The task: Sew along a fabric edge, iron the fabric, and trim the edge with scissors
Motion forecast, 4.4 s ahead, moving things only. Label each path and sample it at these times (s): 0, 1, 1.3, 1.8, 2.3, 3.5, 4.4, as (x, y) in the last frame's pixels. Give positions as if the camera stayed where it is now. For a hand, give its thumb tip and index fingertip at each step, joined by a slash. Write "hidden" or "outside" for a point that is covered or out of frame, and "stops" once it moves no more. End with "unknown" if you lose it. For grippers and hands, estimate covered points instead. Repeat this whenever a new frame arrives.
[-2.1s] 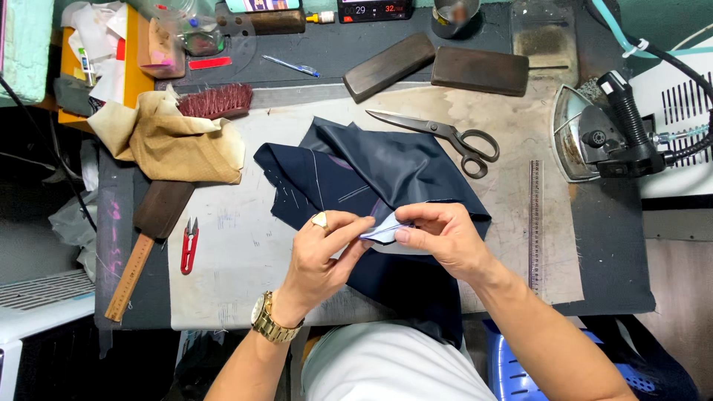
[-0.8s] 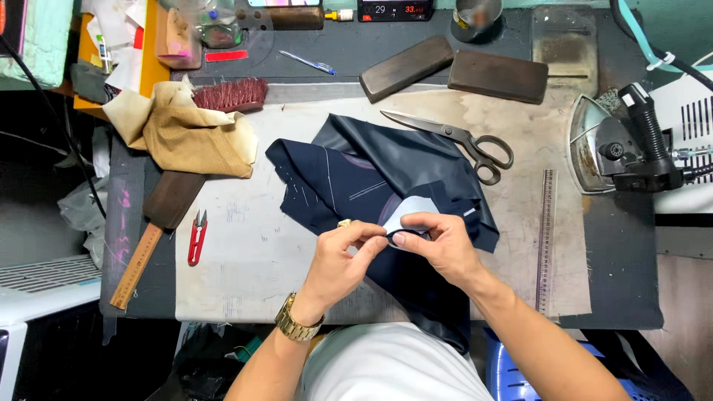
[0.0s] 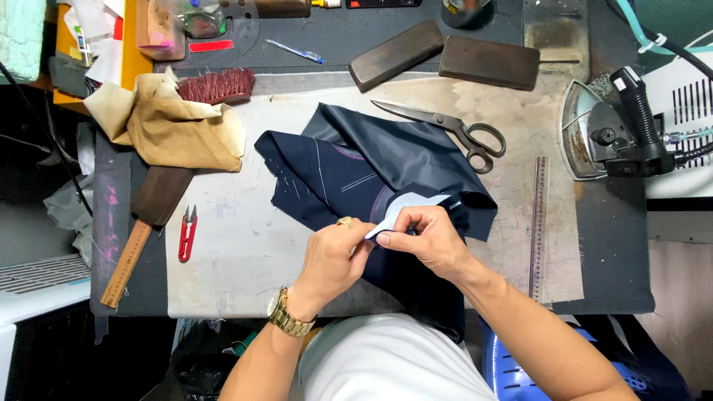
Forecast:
left hand: (371, 237)/(377, 229) (359, 246)/(366, 243) (360, 245)/(365, 244) (361, 245)/(366, 246) (360, 245)/(365, 247) (358, 246)/(360, 254) (357, 252)/(360, 260)
right hand: (379, 237)/(394, 238) (368, 240)/(382, 218) (368, 243)/(380, 221) (375, 240)/(382, 223) (375, 243)/(382, 217) (397, 238)/(392, 212) (396, 240)/(394, 212)

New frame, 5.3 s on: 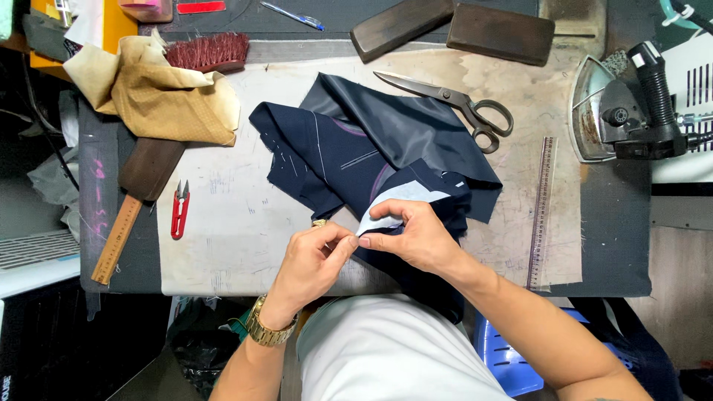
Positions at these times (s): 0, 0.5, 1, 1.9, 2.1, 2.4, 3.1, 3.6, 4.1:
navy fabric garment piece with lining: (379, 176) (385, 176) (386, 185) (414, 189) (395, 190) (370, 199) (334, 194) (351, 184) (372, 204)
left hand: (350, 240)/(356, 246) (381, 264)/(385, 196) (464, 247)/(453, 233) (480, 244)/(472, 217) (439, 243)/(423, 255) (422, 272)/(432, 266) (155, 213)/(154, 218) (143, 252)/(143, 256) (287, 238)/(294, 242)
right hand: (360, 241)/(367, 215) (380, 288)/(391, 270) (513, 197)/(531, 189) (476, 209)/(488, 217) (476, 210)/(487, 208) (478, 250)/(454, 185) (381, 172)/(384, 172) (364, 185)/(357, 180) (316, 279)/(316, 273)

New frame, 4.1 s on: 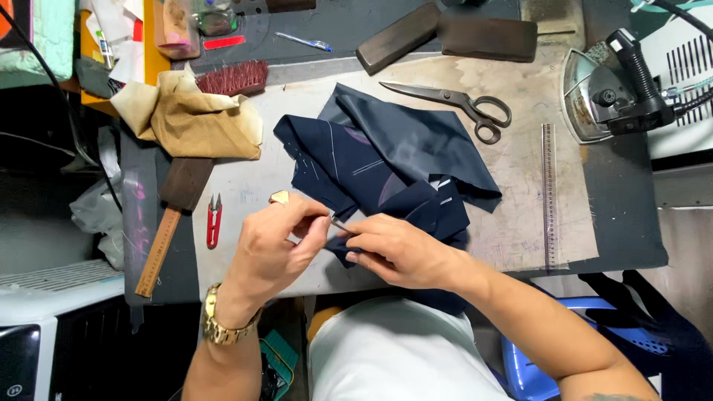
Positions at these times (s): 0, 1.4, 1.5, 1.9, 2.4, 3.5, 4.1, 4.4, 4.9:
navy fabric garment piece with lining: (390, 184) (399, 155) (397, 155) (399, 143) (397, 149) (394, 146) (399, 141) stops
thin metal awl rod: (338, 224) (398, 181) (398, 179) (386, 184) (386, 185) (380, 184) hidden hidden hidden
left hand: (321, 217)/(327, 220) (379, 193)/(391, 190) (378, 193)/(388, 193) (381, 189)/(390, 189) (369, 197)/(379, 199) (366, 193)/(375, 192) (371, 190)/(379, 193) (371, 190)/(380, 193) (373, 195)/(374, 204)
right hand: (347, 254)/(347, 249) (438, 123)/(426, 123) (439, 130)/(428, 130) (424, 144)/(409, 135) (437, 135)/(426, 130) (434, 130)/(422, 118) (410, 161)/(397, 150) (410, 164)/(397, 152) (412, 167)/(395, 157)

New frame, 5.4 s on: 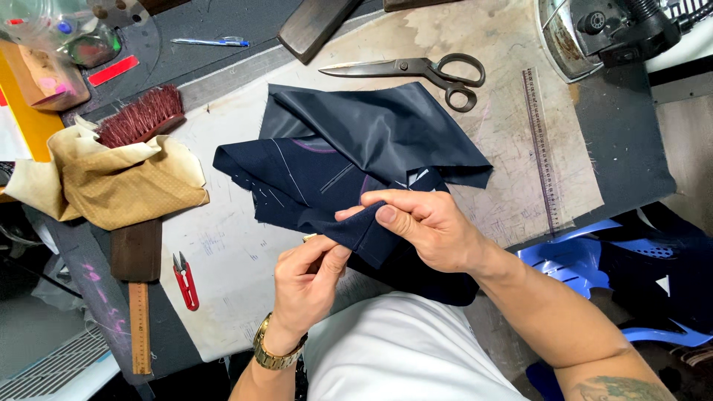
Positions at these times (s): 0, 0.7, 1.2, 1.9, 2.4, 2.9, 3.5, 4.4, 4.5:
thin metal awl rod: hidden hidden (336, 232) (287, 260) (289, 262) (306, 291) (296, 299) (306, 293) (322, 295)
left hand: (345, 246)/(350, 252) (345, 249)/(349, 255) (347, 239)/(346, 228) (332, 232)/(336, 222) (340, 233)/(342, 223) (348, 241)/(351, 231) (342, 250)/(348, 241) (350, 238)/(353, 234) (353, 237)/(355, 232)
right hand: (382, 213)/(359, 204) (378, 220)/(355, 208) (363, 222)/(342, 211) (368, 210)/(351, 203) (370, 220)/(357, 205) (368, 222)/(357, 205) (367, 225)/(359, 207) (370, 220)/(353, 203) (368, 216)/(353, 197)

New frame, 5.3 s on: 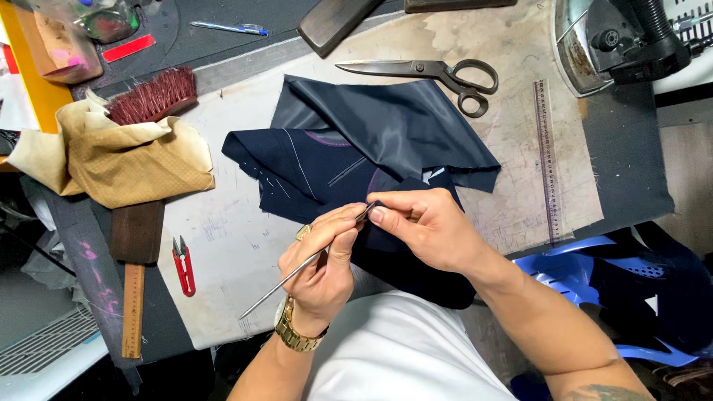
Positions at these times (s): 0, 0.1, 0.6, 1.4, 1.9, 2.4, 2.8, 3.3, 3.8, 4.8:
thin metal awl rod: (303, 266) (304, 265) (324, 259) (309, 279) (317, 289) (302, 279) (315, 287) (326, 285) (227, 104) (227, 104)
left hand: (354, 226)/(355, 224) (356, 227)/(357, 224) (354, 216)/(357, 214) (356, 234)/(362, 226) (360, 238)/(365, 230) (356, 241)/(362, 234) (358, 241)/(364, 232) (356, 234)/(359, 229) (286, 172)/(275, 138) (347, 198)/(348, 214)
right hand: (382, 211)/(366, 193) (380, 213)/(364, 195) (362, 223)/(344, 203) (377, 221)/(368, 203) (378, 221)/(368, 204) (383, 231)/(369, 217) (381, 223)/(372, 206) (373, 219)/(363, 203) (383, 203)/(363, 201) (385, 239)/(381, 238)

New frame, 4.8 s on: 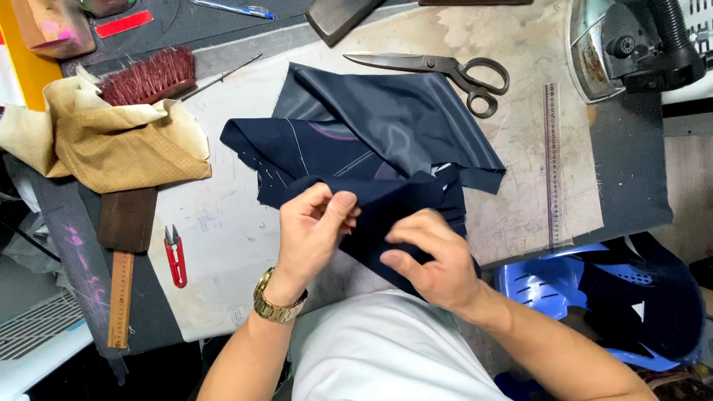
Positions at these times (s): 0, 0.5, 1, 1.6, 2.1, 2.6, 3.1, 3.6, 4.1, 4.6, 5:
left hand: (351, 194)/(351, 210) (358, 234)/(373, 239) (366, 234)/(369, 237) (366, 255)/(367, 262) (365, 239)/(372, 239) (368, 234)/(372, 237) (364, 253)/(366, 260) (352, 219)/(351, 233) (351, 220)/(351, 239) (358, 232)/(356, 230) (360, 236)/(364, 244)
right hand: (390, 239)/(386, 238) (395, 194)/(367, 189) (386, 196)/(364, 189) (372, 213)/(359, 203) (377, 191)/(358, 190) (375, 182)/(359, 204) (373, 208)/(360, 209) (361, 218)/(353, 214) (386, 234)/(391, 230) (382, 242)/(381, 239) (382, 236)/(370, 234)

